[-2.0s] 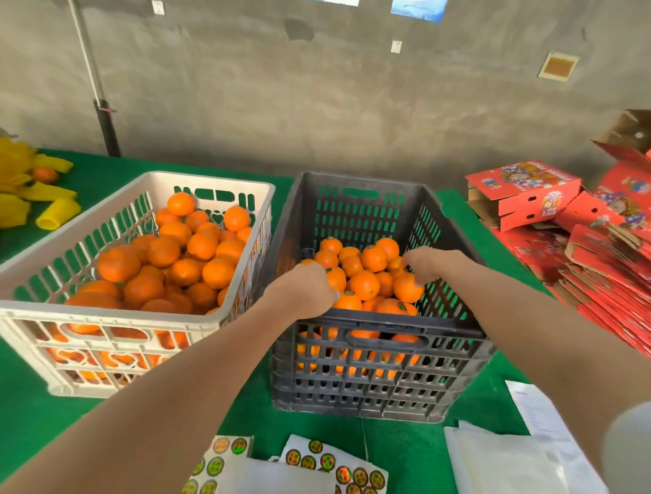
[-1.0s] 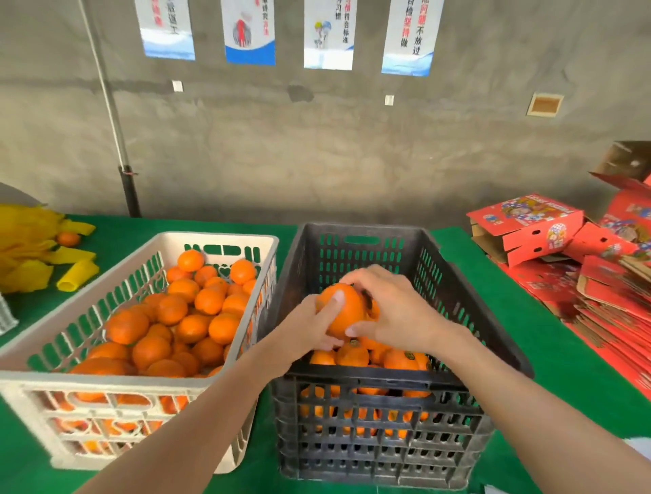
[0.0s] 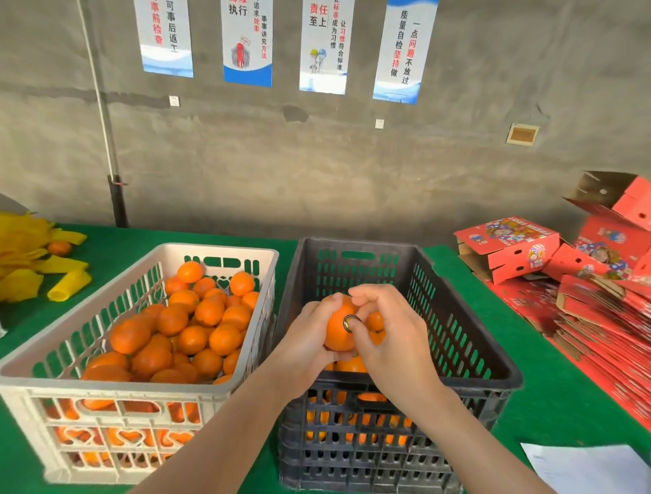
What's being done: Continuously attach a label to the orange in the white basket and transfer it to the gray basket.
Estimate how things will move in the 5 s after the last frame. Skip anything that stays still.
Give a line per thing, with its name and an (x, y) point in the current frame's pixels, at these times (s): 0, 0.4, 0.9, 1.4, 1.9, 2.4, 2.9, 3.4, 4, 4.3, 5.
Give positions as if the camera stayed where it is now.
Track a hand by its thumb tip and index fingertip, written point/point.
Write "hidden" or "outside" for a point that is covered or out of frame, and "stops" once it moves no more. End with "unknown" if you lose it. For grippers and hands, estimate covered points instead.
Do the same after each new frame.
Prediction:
orange: (342, 324) (344, 322) (368, 297) (414, 351) (410, 344) stops
orange: hidden hidden hidden hidden hidden hidden (163, 309) (196, 464) outside (223, 483) outside
round shiny sticker: (350, 323) (342, 327) (372, 295) hidden hidden hidden hidden hidden hidden hidden hidden
left hand: (341, 297)/(344, 299) (337, 296)/(349, 303) (328, 309)/(329, 311) (341, 335)/(341, 332) (305, 329)/(308, 322) (136, 326)/(131, 308) (166, 323)/(168, 294) outside/(197, 429) outside outside/(235, 476) outside/(273, 489)
right hand: (356, 319)/(348, 293) (336, 322)/(345, 286) (354, 320)/(365, 276) (417, 359)/(405, 330) (307, 297)/(300, 294) (185, 340)/(190, 337) (192, 338)/(191, 331) outside outside outside/(316, 490) outside

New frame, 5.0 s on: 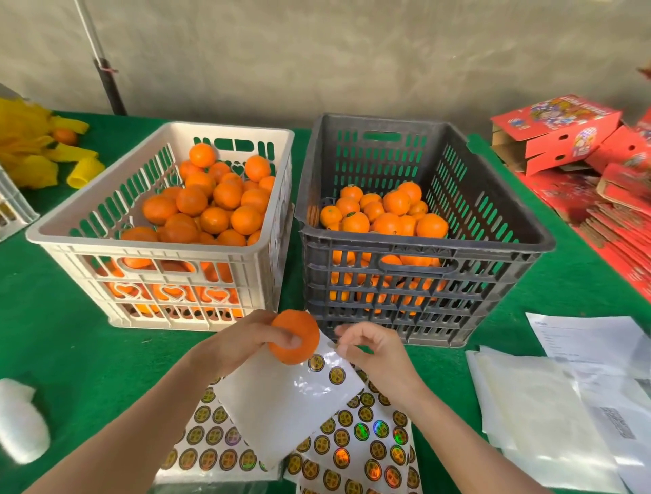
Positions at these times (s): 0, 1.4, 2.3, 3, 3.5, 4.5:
orange: (293, 336) (304, 294) (372, 195) (369, 204) stops
nearly empty white sticker sheet: (287, 399) (299, 394) (299, 394) (299, 394) (296, 416) (283, 403)
round shiny sticker: hidden (304, 307) (368, 184) hidden hidden hidden
round shiny sticker: (316, 362) (323, 379) (323, 379) (323, 379) (319, 389) (311, 353)
round shiny sticker: (337, 376) (341, 391) (341, 391) (341, 391) (338, 401) hidden
left hand: (300, 349)/(303, 331) (310, 282)/(312, 275) (333, 202)/(341, 196) (338, 202)/(339, 203) (287, 288)/(290, 274) (308, 353)/(309, 347)
right hand: (337, 347)/(336, 348) (298, 308)/(318, 253) (370, 207)/(372, 180) (318, 243)/(321, 251) (326, 371)/(328, 354) (317, 351)/(313, 353)

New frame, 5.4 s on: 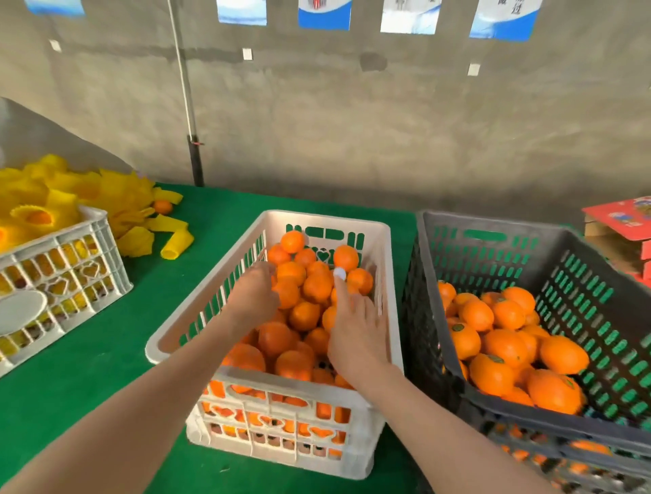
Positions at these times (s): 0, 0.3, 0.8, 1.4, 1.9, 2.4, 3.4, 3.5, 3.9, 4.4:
orange: hidden hidden (312, 273) (430, 360) (525, 426) (566, 368) (466, 313) (461, 310) (447, 302) (447, 302)
round shiny sticker: (340, 274) (346, 277) (384, 310) (493, 403) (564, 396) (636, 388) hidden hidden hidden hidden
left hand: (268, 291)/(269, 271) (296, 296)/(278, 291) (325, 286)/(319, 251) (449, 323)/(445, 319) (538, 381)/(529, 380) (511, 315)/(543, 354) (494, 345)/(485, 345) (486, 338)/(477, 346) (518, 427)/(517, 409) outside
right hand: (340, 323)/(344, 266) (333, 322)/(348, 270) (341, 293)/(339, 282) (468, 372)/(475, 389) (547, 454)/(565, 409) (558, 411)/(587, 332) (511, 267)/(504, 261) (577, 364)/(560, 370) outside outside

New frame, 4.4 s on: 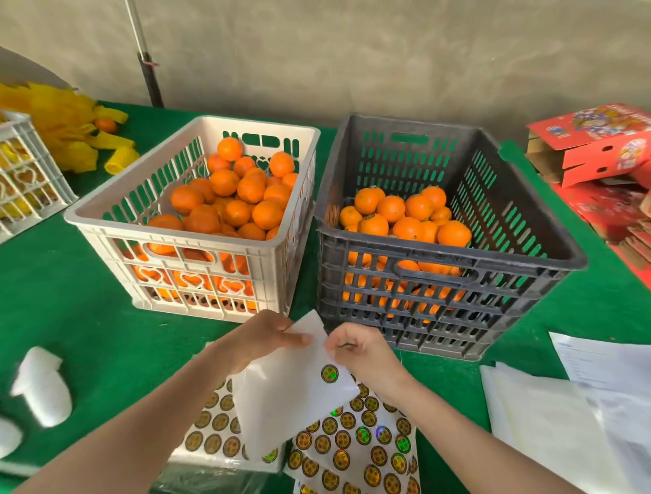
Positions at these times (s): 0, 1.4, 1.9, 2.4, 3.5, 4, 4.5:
orange: hidden hidden hidden (211, 201) (294, 183) (335, 185) (416, 168)
nearly empty white sticker sheet: (292, 385) (321, 408) stops
round shiny sticker: (330, 374) (245, 176) (222, 125) (236, 108) (268, 144) (335, 151) (424, 149)
left hand: (311, 340)/(305, 345) (278, 241)/(279, 247) unknown
right hand: (328, 353)/(322, 350) (278, 212)/(263, 196) (257, 186)/(236, 139) (262, 173)/(255, 124) (293, 167)/(289, 165) (309, 194)/(333, 139) (407, 178)/(424, 151)

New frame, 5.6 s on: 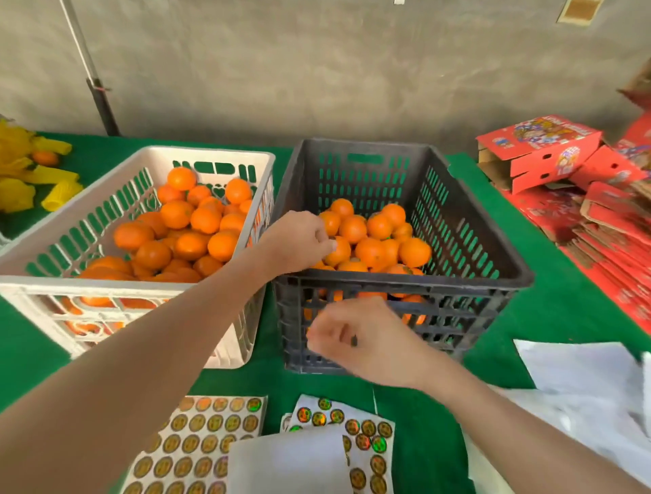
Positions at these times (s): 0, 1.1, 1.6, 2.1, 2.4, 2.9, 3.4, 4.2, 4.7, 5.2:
nearly empty white sticker sheet: (289, 465) (511, 449) (561, 483) (527, 462) (527, 462) (527, 462) (527, 462) (527, 462) hidden hidden
sheet of round shiny stickers: (351, 443) (351, 443) (351, 443) (329, 473) (325, 470) (315, 473) (320, 460) (313, 450) (313, 450) hidden
round shiny sticker: hidden hidden hidden hidden hidden hidden hidden (337, 402) (164, 160) (186, 168)
left hand: (335, 239)/(315, 251) (368, 422)/(374, 419) (333, 413)/(349, 407) (283, 410)/(300, 401) (274, 424)/(289, 407) (327, 399)/(326, 378) (329, 379)/(330, 380) (321, 383)/(323, 377) (164, 220)/(172, 227) (169, 232)/(165, 230)
right hand: (308, 337)/(312, 345) (506, 415)/(523, 405) (470, 443)/(484, 417) (344, 460)/(360, 414) (345, 431)/(361, 382) (345, 398)/(337, 397) (336, 394)/(333, 380) (338, 402)/(342, 407) (188, 200)/(176, 166) (205, 215)/(185, 166)

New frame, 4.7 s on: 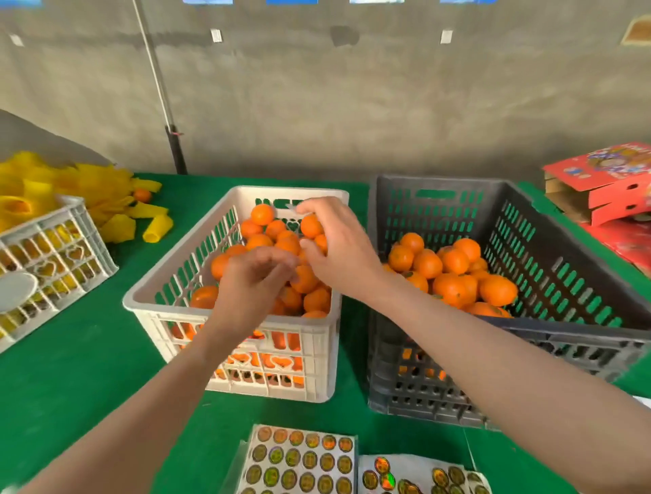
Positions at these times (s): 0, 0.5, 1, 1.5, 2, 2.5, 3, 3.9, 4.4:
orange: hidden hidden (262, 263) (291, 227) (352, 253) (378, 270) (390, 291) (436, 243) (448, 239)
round shiny sticker: (292, 207) (284, 208) (297, 216) (317, 227) (377, 248) (396, 280) (402, 302) hidden hidden
left hand: (291, 260)/(301, 267) (260, 265)/(257, 262) (269, 271)/(267, 251) (291, 226)/(302, 200) (343, 217)/(376, 241) (368, 226)/(391, 261) (375, 244)/(389, 263) (438, 287)/(416, 283) (434, 273)/(413, 286)
right hand: (308, 241)/(300, 212) (298, 250)/(284, 207) (303, 221)/(302, 208) (316, 222)/(309, 220) (378, 249)/(378, 250) (390, 275)/(398, 279) (396, 297)/(409, 253) (431, 244)/(437, 230) (435, 214)/(429, 206)

